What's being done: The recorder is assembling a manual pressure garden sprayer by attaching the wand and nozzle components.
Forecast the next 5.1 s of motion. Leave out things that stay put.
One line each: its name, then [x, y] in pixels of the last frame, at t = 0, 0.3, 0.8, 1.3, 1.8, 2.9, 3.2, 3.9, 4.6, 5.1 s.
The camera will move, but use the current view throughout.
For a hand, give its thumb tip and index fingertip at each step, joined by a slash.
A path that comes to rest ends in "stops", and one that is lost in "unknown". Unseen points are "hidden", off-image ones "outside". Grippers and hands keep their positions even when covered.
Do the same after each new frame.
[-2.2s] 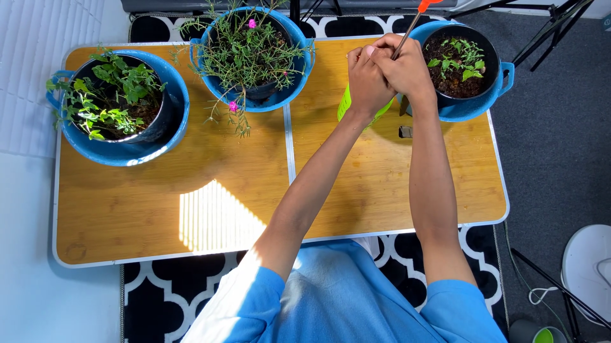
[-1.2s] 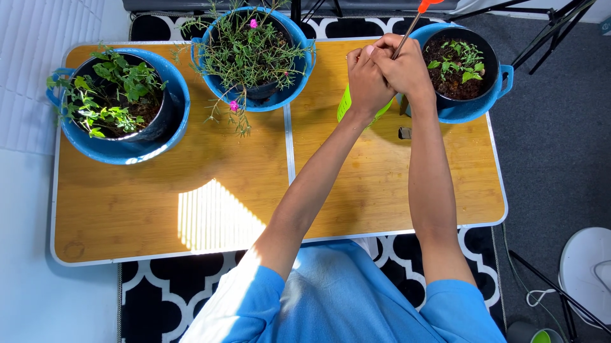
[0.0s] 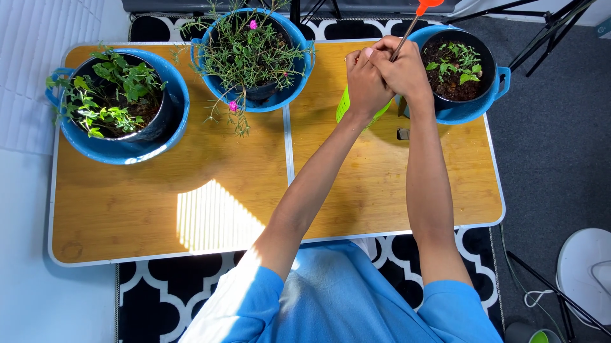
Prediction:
green pump sprayer with black and orange head: [371, 83] [371, 83] [371, 84] [372, 83] [372, 83] [370, 92] [365, 94] [358, 95] stops
left hand: [400, 69]/[394, 58] [399, 69]/[395, 57] [398, 68]/[395, 57] [398, 68]/[394, 60] [397, 69]/[395, 57] [382, 88]/[349, 66] [379, 95]/[347, 68] [370, 90]/[346, 69] [372, 91]/[347, 71] [374, 93]/[352, 70]
right hand: [371, 51]/[372, 53] [370, 52]/[372, 54] [370, 52]/[372, 54] [370, 51]/[372, 55] [372, 52]/[373, 54] [405, 57]/[396, 85] [399, 64]/[390, 78] [389, 70]/[380, 84] [392, 69]/[383, 83] [398, 74]/[384, 84]

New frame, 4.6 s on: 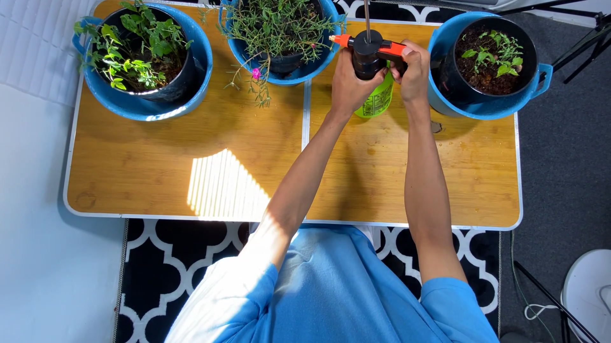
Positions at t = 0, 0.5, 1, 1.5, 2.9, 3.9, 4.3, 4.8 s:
green pump sprayer with black and orange head: [369, 71] [372, 71] [366, 69] [376, 75] [382, 74] [386, 69] stops
left hand: [384, 70]/[361, 46] [386, 72]/[366, 45] [380, 73]/[365, 45] [392, 77]/[369, 51] [397, 83]/[375, 56] [401, 77]/[374, 49] stops
right hand: [407, 48]/[396, 62] [413, 54]/[398, 65] [404, 54]/[390, 67] [421, 56]/[403, 68] [434, 66]/[410, 74] [435, 56]/[414, 63] stops

